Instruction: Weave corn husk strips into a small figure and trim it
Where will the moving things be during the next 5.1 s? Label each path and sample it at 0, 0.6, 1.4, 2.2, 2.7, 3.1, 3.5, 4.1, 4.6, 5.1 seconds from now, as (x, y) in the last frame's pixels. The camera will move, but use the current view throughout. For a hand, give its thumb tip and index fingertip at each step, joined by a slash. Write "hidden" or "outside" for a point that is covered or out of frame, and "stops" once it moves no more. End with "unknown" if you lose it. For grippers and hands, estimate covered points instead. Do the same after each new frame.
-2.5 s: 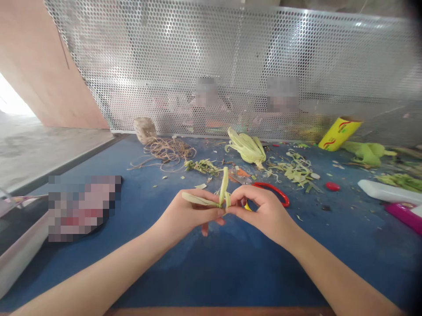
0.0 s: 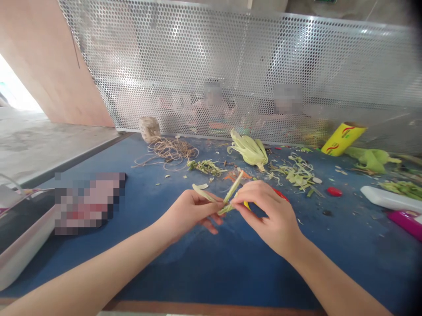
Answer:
small woven corn husk figure: (225, 206) (227, 210) (223, 202) (225, 214) (230, 224) (231, 224) (230, 221) (229, 222) (227, 221) (225, 217)
left hand: (229, 206)/(228, 209) (235, 215)/(233, 218) (226, 202)/(224, 209) (235, 224)/(228, 230) (235, 226)/(227, 241) (235, 225)/(226, 239) (230, 219)/(226, 231) (227, 221)/(226, 229) (227, 222)/(231, 232) (221, 224)/(234, 229)
right hand: (239, 204)/(233, 205) (234, 203)/(229, 193) (230, 205)/(226, 202) (230, 214)/(223, 214) (228, 212)/(222, 201) (236, 216)/(213, 209) (241, 216)/(220, 200) (240, 223)/(219, 216) (234, 217)/(226, 220) (232, 219)/(233, 229)

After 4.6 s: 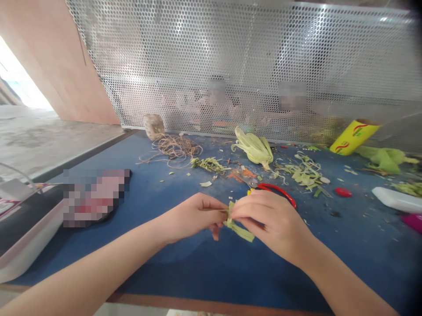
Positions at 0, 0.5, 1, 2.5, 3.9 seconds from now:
small woven corn husk figure: (231, 219) (229, 215) (229, 213) (233, 203) (237, 196)
left hand: (231, 221)/(235, 230) (225, 222)/(238, 228) (227, 225)/(239, 231) (229, 212)/(236, 202) (230, 203)/(229, 188)
right hand: (239, 216)/(230, 218) (236, 217)/(237, 228) (239, 219)/(244, 233) (242, 218)/(233, 222) (245, 197)/(242, 193)

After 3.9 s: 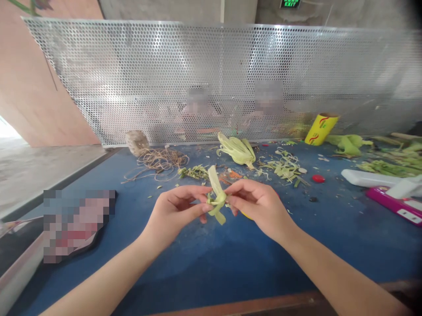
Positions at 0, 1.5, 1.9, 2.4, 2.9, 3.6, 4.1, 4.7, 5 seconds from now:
small woven corn husk figure: (219, 200) (219, 198) (214, 205) (211, 207) (211, 205) (218, 210) (217, 206) (224, 202) (222, 206)
left hand: (213, 208)/(211, 195) (215, 209)/(197, 201) (222, 208)/(202, 181) (217, 205)/(201, 181) (219, 212)/(195, 170) (218, 210)/(195, 171) (217, 214)/(168, 159) (216, 215)/(174, 162) (212, 204)/(216, 203)
right hand: (226, 200)/(223, 197) (225, 195)/(225, 189) (222, 203)/(213, 202) (224, 201)/(220, 194) (218, 217)/(220, 214) (211, 228)/(209, 205) (213, 216)/(214, 219) (217, 206)/(220, 203) (215, 210)/(216, 209)

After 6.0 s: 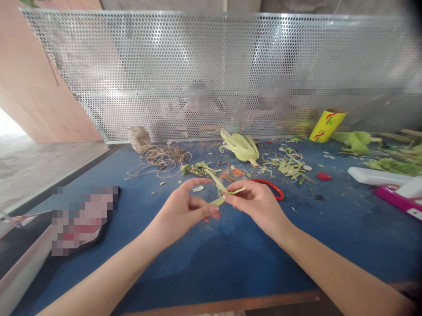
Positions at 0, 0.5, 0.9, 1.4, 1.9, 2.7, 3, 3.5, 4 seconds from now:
small woven corn husk figure: (222, 194) (218, 201) (219, 195) (216, 202) (217, 201) (225, 201) (224, 200) (219, 203) (215, 203)
left hand: (220, 206)/(211, 185) (225, 207)/(213, 182) (225, 201)/(215, 188) (225, 204)/(222, 206) (226, 210)/(224, 207) (226, 213)/(200, 172) (221, 205)/(212, 179) (212, 195)/(215, 201) (223, 209)/(218, 180)
right hand: (222, 197)/(223, 196) (222, 196)/(213, 192) (223, 194)/(218, 192) (222, 197)/(218, 204) (228, 190)/(224, 195) (220, 201)/(223, 203) (221, 202)/(220, 201) (215, 207)/(218, 212) (216, 206)/(215, 189)

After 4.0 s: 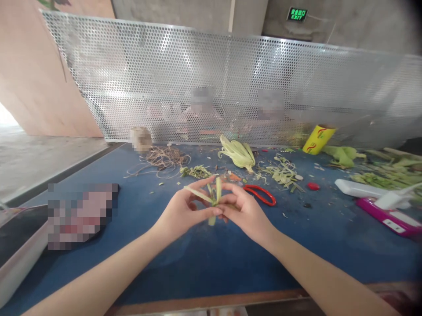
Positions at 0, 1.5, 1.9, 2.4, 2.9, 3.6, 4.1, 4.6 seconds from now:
small woven corn husk figure: (215, 204) (216, 204) (217, 206) (219, 204) (218, 205) (225, 202) (220, 207) (217, 204)
left hand: (222, 209)/(218, 183) (218, 209)/(208, 177) (218, 214)/(195, 172) (218, 214)/(208, 181) (214, 202)/(215, 214) (226, 215)/(221, 195) (224, 216)/(228, 203) (218, 207)/(225, 213)
right hand: (216, 206)/(215, 191) (218, 211)/(213, 197) (214, 210)/(213, 209) (216, 206)/(220, 206) (215, 207)/(219, 211) (225, 192)/(226, 196) (221, 202)/(227, 208) (222, 200)/(223, 208)

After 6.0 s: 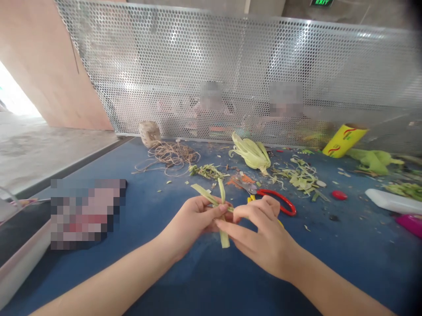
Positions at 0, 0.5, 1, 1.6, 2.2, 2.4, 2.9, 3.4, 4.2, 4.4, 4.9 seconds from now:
small woven corn husk figure: (224, 211) (225, 209) (231, 210) (230, 218) (233, 214) (234, 213) (233, 215) (229, 220) (237, 230) (234, 230) (243, 236)
left hand: (236, 207)/(233, 210) (234, 214)/(236, 213) (235, 215)/(239, 207) (236, 223)/(239, 218) (235, 218)/(242, 227) (235, 219)/(241, 230) (240, 216)/(240, 235) (239, 220)/(238, 239) (244, 234)/(241, 255) (245, 238)/(241, 260) (238, 241)/(241, 259)
right hand: (235, 228)/(218, 226) (237, 221)/(232, 223) (236, 208)/(235, 210) (239, 230)/(231, 235) (237, 214)/(243, 218) (235, 214)/(245, 212) (235, 221)/(243, 218) (243, 224)/(230, 224) (243, 224)/(230, 208) (236, 232)/(224, 223) (248, 228)/(244, 232)

